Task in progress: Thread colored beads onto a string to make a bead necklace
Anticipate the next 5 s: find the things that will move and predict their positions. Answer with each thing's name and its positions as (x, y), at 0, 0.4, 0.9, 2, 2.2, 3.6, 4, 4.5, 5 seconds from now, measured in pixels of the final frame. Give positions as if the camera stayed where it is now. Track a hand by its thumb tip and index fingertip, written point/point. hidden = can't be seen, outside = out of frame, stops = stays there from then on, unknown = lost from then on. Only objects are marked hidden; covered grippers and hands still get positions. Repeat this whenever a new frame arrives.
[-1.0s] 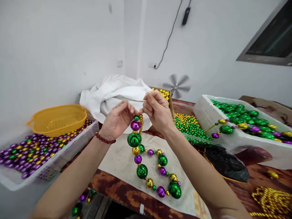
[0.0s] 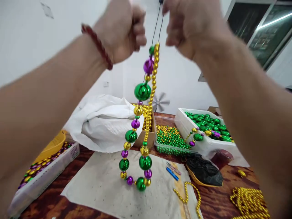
green, purple and gold bead necklace: (140, 145) (144, 146) (144, 156) (145, 150) (142, 150) (159, 123) (164, 140) (161, 139) (152, 130)

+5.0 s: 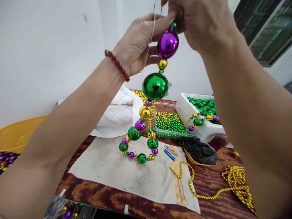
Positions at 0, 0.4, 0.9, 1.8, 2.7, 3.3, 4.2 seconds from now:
green, purple and gold bead necklace: (147, 113) (150, 140) (141, 157) (131, 163) (139, 165) (140, 179) (148, 175)
left hand: (178, 12)/(169, 24) (167, 81)/(164, 78) (145, 124)/(140, 127) (126, 144)/(124, 148) (126, 159)/(125, 161) (130, 168)/(130, 172) (137, 173)/(134, 177)
right hand: (164, 7)/(169, 10) (154, 68)/(159, 73) (136, 116)/(139, 120) (130, 155)/(125, 154) (126, 169)/(119, 165) (133, 166)/(129, 165) (161, 158)/(162, 161)

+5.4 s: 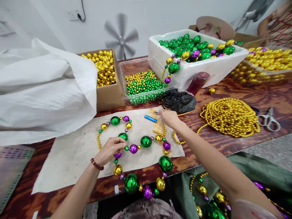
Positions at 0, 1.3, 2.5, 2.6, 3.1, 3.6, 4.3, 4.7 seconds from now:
green, purple and gold bead necklace: (137, 152) (138, 152) (125, 159) stops
small thread snips: (157, 113) (139, 134) (158, 120) stops
left hand: (129, 145)/(126, 146) (130, 143)/(127, 146) (117, 142)/(117, 145) (115, 141)/(115, 143) (115, 137)/(114, 136) (118, 136)/(116, 138) (116, 141)/(113, 142) (113, 137)/(114, 140)
right hand: (162, 114)/(160, 115) (141, 134)/(141, 136) (117, 137)/(119, 142) (119, 137)/(121, 142) (123, 134)/(123, 139) (116, 132)/(116, 135) (119, 140)/(120, 143) (114, 139)/(115, 141)

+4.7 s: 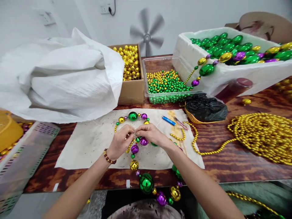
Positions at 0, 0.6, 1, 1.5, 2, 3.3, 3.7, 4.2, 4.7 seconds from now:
green, purple and gold bead necklace: (144, 155) (144, 156) (144, 155) (145, 156) (145, 156) (143, 156) (144, 156) (143, 156) (153, 151)
left hand: (134, 133)/(135, 136) (133, 131)/(130, 132) (137, 132)/(133, 134) (137, 136)/(135, 135) (134, 135)/(130, 136) (127, 135)/(126, 135) (130, 131)/(126, 133) (132, 134)/(129, 135) (138, 129)/(134, 130)
right hand: (135, 134)/(134, 136) (148, 135)/(149, 136) (148, 144)/(147, 146) (141, 132)/(140, 135) (133, 132)/(130, 131) (142, 134)/(141, 137) (142, 138)/(142, 142) (138, 133)/(138, 137) (168, 120)/(167, 122)

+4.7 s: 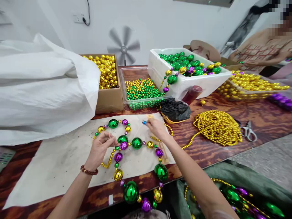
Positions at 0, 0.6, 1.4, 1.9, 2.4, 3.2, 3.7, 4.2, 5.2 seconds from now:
green, purple and gold bead necklace: (135, 157) (130, 159) (128, 164) (128, 164) (130, 163) (137, 156) (132, 158) (129, 159) (115, 162)
small thread snips: (155, 127) (155, 128) (119, 147) (121, 147) (124, 145) (153, 119) (153, 121) stops
blue lighter: (146, 123) (146, 123) (146, 123) (146, 123) (146, 123) (146, 123) (147, 124) (140, 136) (96, 144)
left hand: (117, 137)/(112, 138) (113, 134)/(108, 137) (114, 137)/(111, 139) (116, 137)/(113, 140) (117, 138)/(113, 140) (140, 127)/(141, 124) (119, 158)/(116, 152) (108, 162)/(110, 160) (81, 154)/(85, 152)
right hand: (146, 125)/(146, 126) (153, 127)/(153, 128) (124, 149)/(122, 153) (125, 149)/(122, 152) (127, 149)/(123, 151) (156, 121)/(155, 121) (151, 124)/(149, 124) (142, 138)/(139, 138) (97, 147)/(96, 146)

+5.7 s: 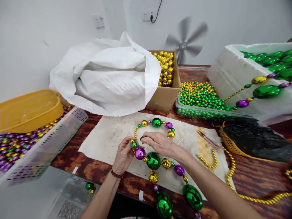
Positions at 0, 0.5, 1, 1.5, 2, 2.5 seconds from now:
green, purple and gold bead necklace: (155, 164) (155, 164) (155, 165) (160, 166) (165, 167) (168, 177)
blue lighter: (145, 140) (141, 143) (141, 144) (168, 129) (206, 139) (209, 144)
left hand: (133, 142)/(134, 141) (135, 142)/(135, 139) (135, 142)/(135, 140) (132, 142)/(131, 139) (130, 148)/(132, 143) (139, 148)/(140, 139)
right hand: (141, 139)/(144, 146) (137, 136)/(140, 144) (137, 135)/(141, 143) (164, 131)/(163, 129) (206, 141)/(205, 139) (143, 143)/(142, 142)

